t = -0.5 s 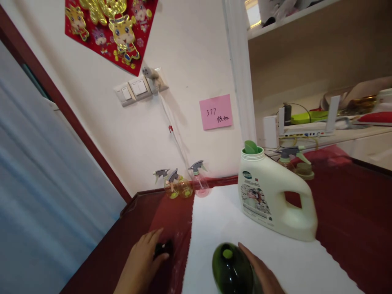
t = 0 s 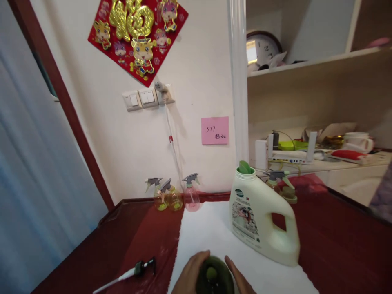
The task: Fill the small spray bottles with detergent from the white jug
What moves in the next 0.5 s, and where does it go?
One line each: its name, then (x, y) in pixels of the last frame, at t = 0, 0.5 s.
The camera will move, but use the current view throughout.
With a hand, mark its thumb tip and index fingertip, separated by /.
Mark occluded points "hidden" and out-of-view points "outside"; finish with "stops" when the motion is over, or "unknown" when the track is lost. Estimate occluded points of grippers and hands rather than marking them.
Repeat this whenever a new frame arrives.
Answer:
dark green round bottle: (214, 279) (199, 263)
left hand: outside/(209, 254) (204, 285)/(193, 239)

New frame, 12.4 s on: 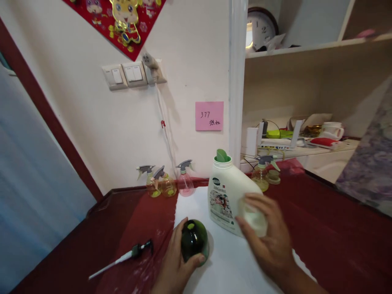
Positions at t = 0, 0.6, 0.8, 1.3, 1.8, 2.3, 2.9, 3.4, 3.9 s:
black pump head with white tube: (135, 252) (135, 252) (141, 251) (147, 207) (172, 198) (192, 219) (193, 222) (188, 225) (184, 229)
left hand: (197, 252)/(186, 221) (173, 251)/(169, 219) (141, 253)/(147, 235) (145, 207)/(142, 197) (169, 196)/(162, 187) (191, 221)/(186, 211) (193, 227)/(191, 217) (193, 230)/(191, 217) (196, 233)/(195, 221)
right hand: (239, 215)/(243, 201) (197, 248)/(193, 222) (196, 247)/(193, 220) (196, 248)/(193, 220) (196, 249)/(194, 219) (196, 250)/(193, 219) (197, 250)/(194, 218) (194, 221)/(181, 219) (195, 222)/(186, 223)

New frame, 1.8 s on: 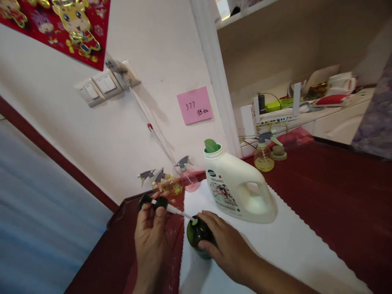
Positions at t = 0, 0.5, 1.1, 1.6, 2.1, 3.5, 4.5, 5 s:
dark green round bottle: (200, 236) (202, 237) (204, 238) (202, 240) (201, 243) (200, 242) (278, 237) (294, 174)
black pump head with white tube: (160, 203) (189, 218) (192, 220) (186, 225) (184, 229) (189, 221) (277, 200) (296, 153)
left hand: (161, 201)/(155, 192) (192, 219)/(187, 209) (197, 224)/(195, 214) (196, 227)/(194, 214) (201, 229)/(198, 217) (197, 230)/(199, 218) (175, 220)/(180, 214) unknown
right hand: (204, 244)/(198, 215) (203, 244)/(198, 215) (204, 245)/(198, 214) (195, 218)/(183, 218) (197, 219)/(188, 221) (200, 217)/(186, 205) (283, 269)/(274, 205) (290, 180)/(301, 159)

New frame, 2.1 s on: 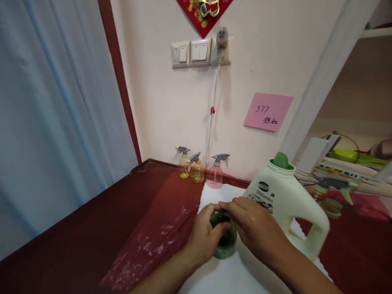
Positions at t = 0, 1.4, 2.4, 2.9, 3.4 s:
dark green round bottle: (224, 236) (222, 234) (329, 290) (355, 238) (336, 228)
black pump head with white tube: (222, 216) (224, 211) (360, 258) (375, 219) (348, 210)
left hand: (227, 224)/(227, 212) (227, 223)/(228, 214) (200, 200)/(199, 197) unknown
right hand: (230, 213)/(219, 210) (236, 214)/(225, 195) outside/(336, 256) (349, 241)/(375, 228) (350, 243)/(377, 237)

